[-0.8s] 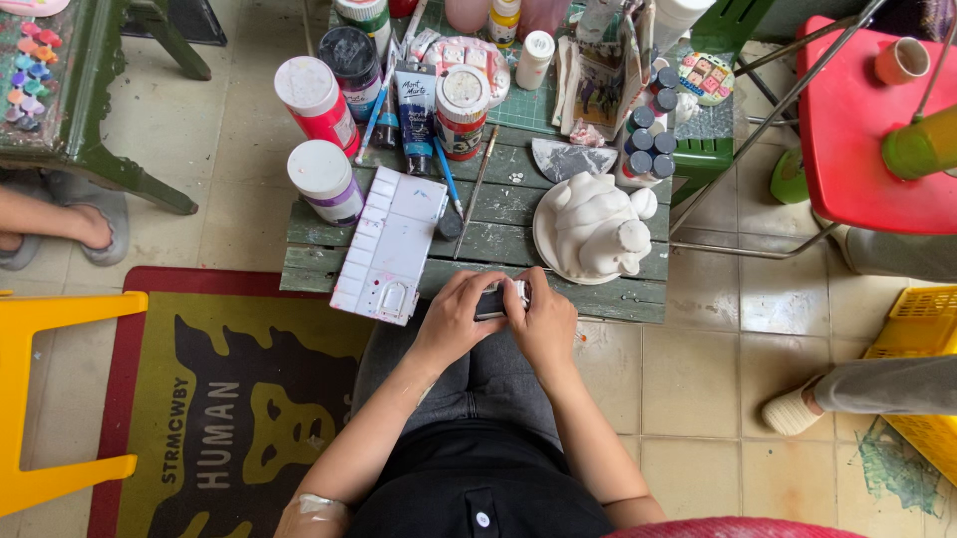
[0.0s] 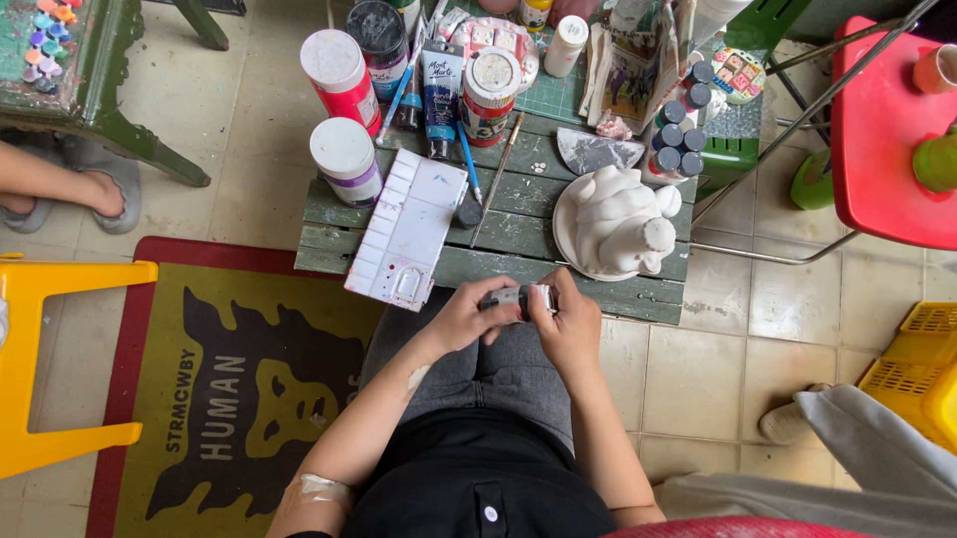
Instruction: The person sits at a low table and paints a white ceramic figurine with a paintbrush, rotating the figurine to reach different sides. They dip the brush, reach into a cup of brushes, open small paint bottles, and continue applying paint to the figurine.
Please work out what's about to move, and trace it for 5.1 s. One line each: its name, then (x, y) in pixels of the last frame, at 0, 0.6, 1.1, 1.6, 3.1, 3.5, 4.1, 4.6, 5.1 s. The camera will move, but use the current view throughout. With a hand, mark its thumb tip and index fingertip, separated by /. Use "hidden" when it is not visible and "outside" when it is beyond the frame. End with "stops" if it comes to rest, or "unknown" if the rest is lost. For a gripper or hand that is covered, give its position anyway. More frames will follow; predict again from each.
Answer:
small black paint bottle: (504, 302) (502, 305) (508, 286) (507, 291) (497, 278) (504, 275) (514, 281) stops
white bottle cap: (544, 299) (538, 301) (549, 281) (545, 278) stops
thin dark blue paintbrush: hidden hidden hidden hidden hidden (606, 328) (623, 318) (602, 326) (589, 334)
left hand: (519, 314)/(522, 301) (516, 332)/(510, 289) (517, 312)/(517, 265) (505, 306)/(513, 267) (511, 299)/(502, 256) (514, 291)/(507, 250) (512, 298)/(522, 256) stops
right hand: (526, 286)/(541, 285) (537, 315)/(530, 290) (546, 298)/(558, 267) (540, 297)/(559, 268) (533, 296)/(552, 269) (621, 300)/(606, 279) (671, 329)/(656, 331) (640, 334)/(624, 333) (616, 340)/(603, 344)

